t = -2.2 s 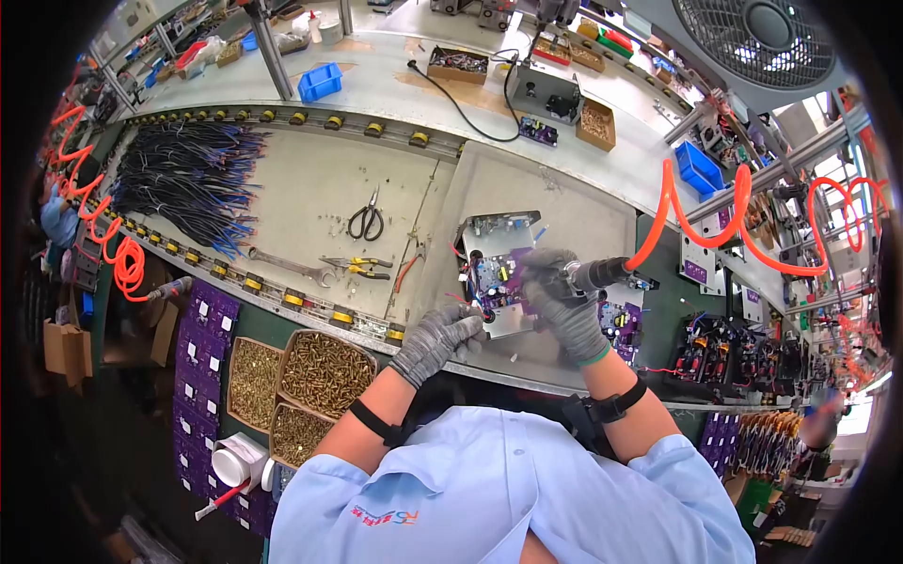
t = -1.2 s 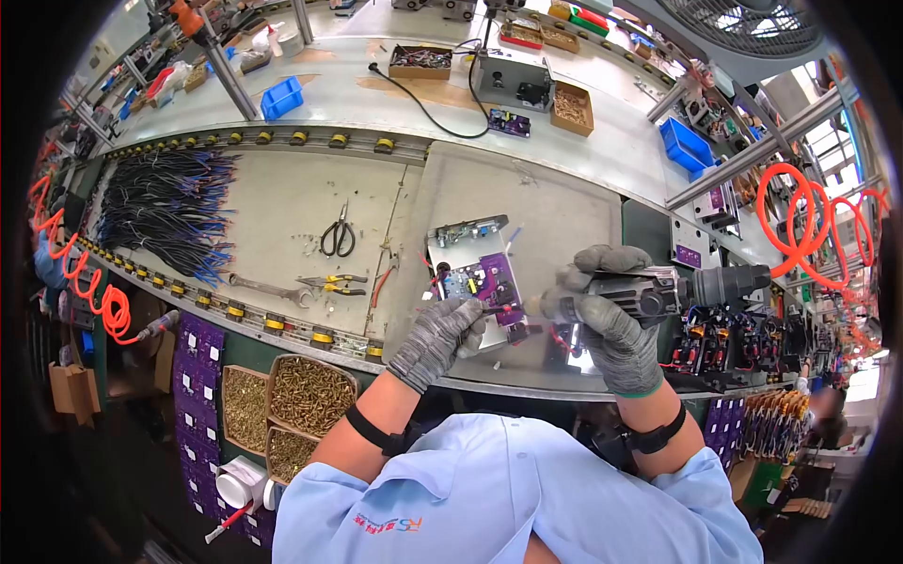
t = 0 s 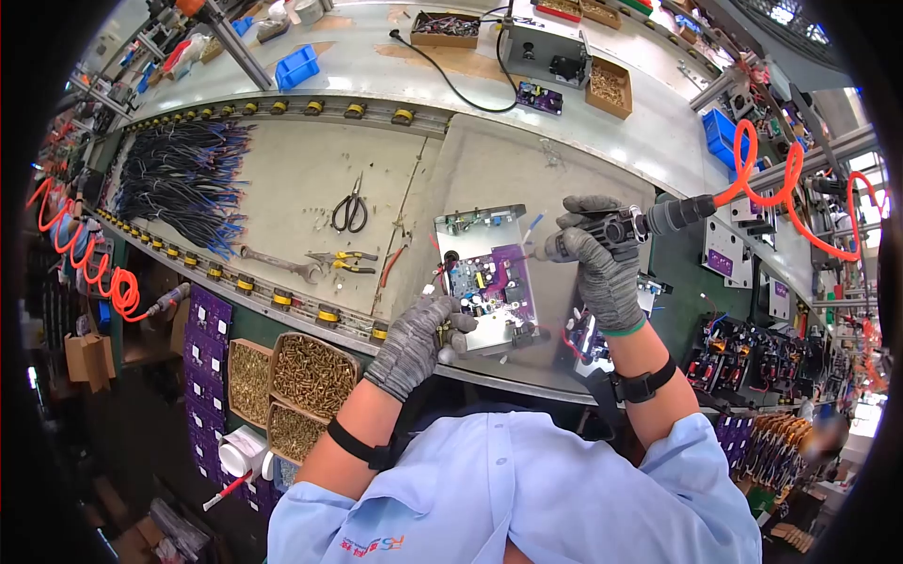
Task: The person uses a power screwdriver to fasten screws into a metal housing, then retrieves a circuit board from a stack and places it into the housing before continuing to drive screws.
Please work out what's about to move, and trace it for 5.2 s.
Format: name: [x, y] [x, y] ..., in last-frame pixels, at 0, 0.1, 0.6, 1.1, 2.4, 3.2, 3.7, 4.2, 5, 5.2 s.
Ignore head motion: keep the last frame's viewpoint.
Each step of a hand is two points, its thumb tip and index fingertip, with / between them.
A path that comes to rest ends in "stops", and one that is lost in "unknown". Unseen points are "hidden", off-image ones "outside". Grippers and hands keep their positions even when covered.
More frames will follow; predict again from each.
pneumatic power screwdriver: [624, 228] [620, 227] [582, 239] [580, 231] [571, 228] [663, 311] [651, 265] [596, 272] [639, 306] [733, 413]
handful of brass screws: [444, 327] [443, 326] hidden hidden hidden [458, 329] [462, 315] [458, 333] [451, 363] [491, 375]
left hand: [450, 301]/[460, 306] [445, 300]/[456, 308] [441, 312]/[451, 323] [445, 328]/[454, 323] [440, 328]/[446, 326] [463, 292]/[474, 303] [470, 285]/[479, 294] [449, 329]/[459, 322] [448, 354]/[470, 345] [492, 360]/[510, 351]
right hand: [571, 234]/[581, 202] [563, 237]/[573, 203] [521, 254]/[525, 223] [522, 252]/[525, 226] [513, 250]/[517, 217] [583, 328]/[600, 265] [593, 276]/[604, 235] [537, 280]/[543, 249] [558, 314]/[574, 261] [679, 414]/[701, 351]

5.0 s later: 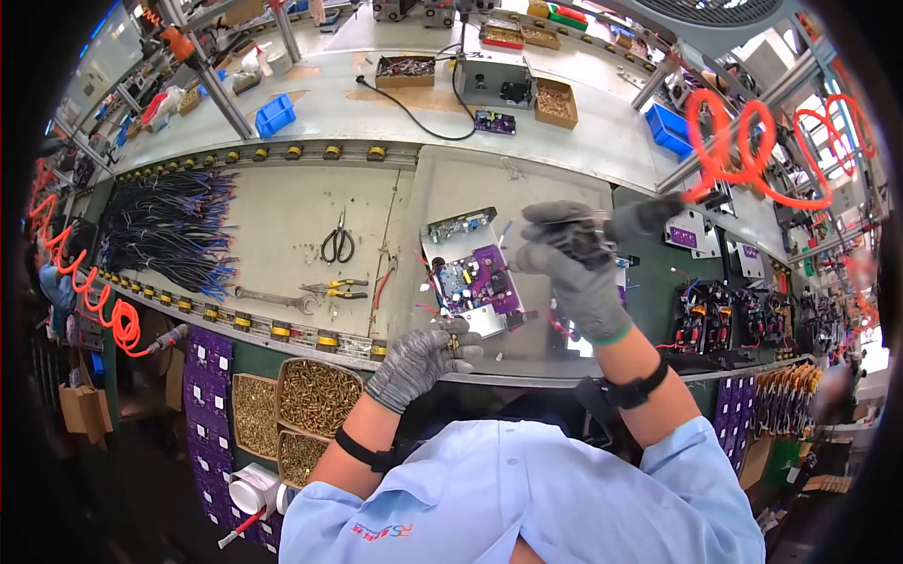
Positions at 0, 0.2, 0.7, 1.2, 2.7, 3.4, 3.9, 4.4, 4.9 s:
pneumatic power screwdriver: [595, 235] [698, 287] [778, 341] [771, 330] [740, 334] [714, 330] [701, 325] [723, 320] [732, 321]
handful of brass screws: [453, 343] [491, 346] [629, 350] [634, 363] hidden hidden hidden hidden [592, 338]
left hand: [450, 332]/[467, 326] [490, 329]/[504, 323] [629, 322]/[642, 337] [643, 337]/[645, 347] [600, 330]/[586, 317] [591, 324]/[584, 318] [589, 327]/[581, 320] [596, 313]/[588, 314] [586, 301]/[606, 323]
right hand: [535, 254]/[539, 215] [651, 295]/[652, 248] [761, 346]/[768, 313] [752, 338]/[754, 308] [716, 327]/[728, 310] [680, 324]/[691, 305] [666, 322]/[678, 303] [691, 322]/[699, 299] [701, 329]/[707, 300]

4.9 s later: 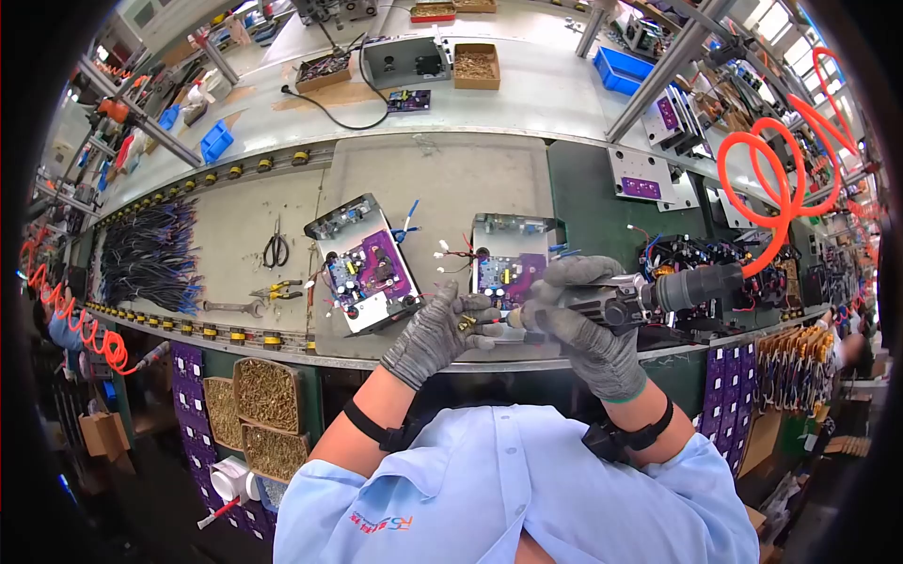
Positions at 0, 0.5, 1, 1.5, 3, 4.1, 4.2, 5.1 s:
pneumatic power screwdriver: [624, 302] [660, 301] [649, 270] [601, 277] [695, 286] [688, 254] [671, 242] [606, 235]
left hand: [447, 282]/[487, 304] [484, 293]/[495, 305] [470, 295]/[470, 322] [449, 333]/[462, 325] [495, 278]/[508, 294] [519, 251]/[519, 278] [512, 261]/[514, 283] [489, 308]/[497, 312]
right hand: [560, 316]/[574, 271] [595, 309]/[618, 264] [605, 278]/[621, 238] [544, 284]/[560, 255] [636, 295]/[658, 245] [629, 253]/[650, 216] [617, 241]/[634, 208] [553, 249]/[562, 224]

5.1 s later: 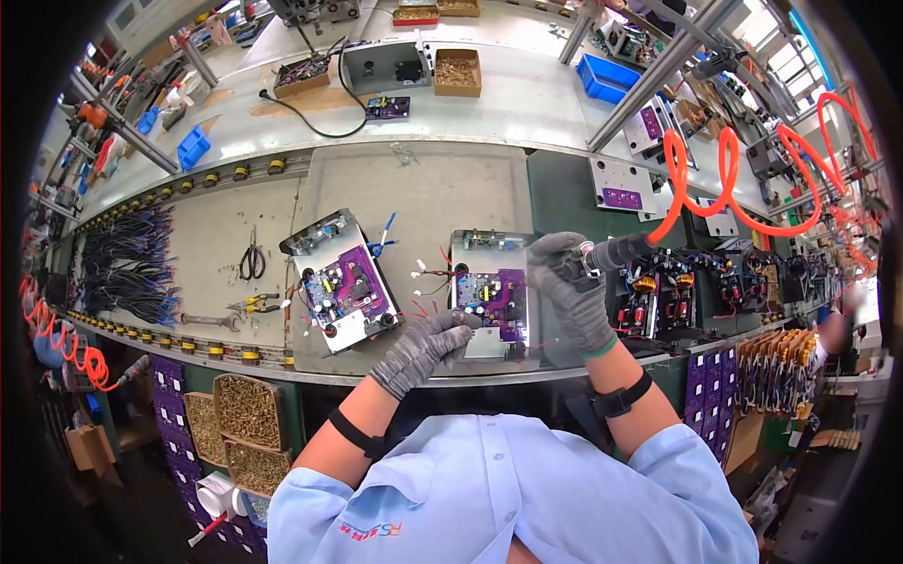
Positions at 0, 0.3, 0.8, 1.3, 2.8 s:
pneumatic power screwdriver: [590, 258] [594, 251] [676, 302] [679, 309] [598, 271]
left hand: [469, 329]/[477, 332] [463, 321]/[468, 325] [456, 302]/[473, 308] [477, 300]/[483, 317] [553, 361]/[540, 356]
right hand: [535, 272]/[544, 246] [539, 275]/[549, 242] [612, 324]/[629, 266] [615, 332]/[635, 280] [549, 297]/[554, 262]

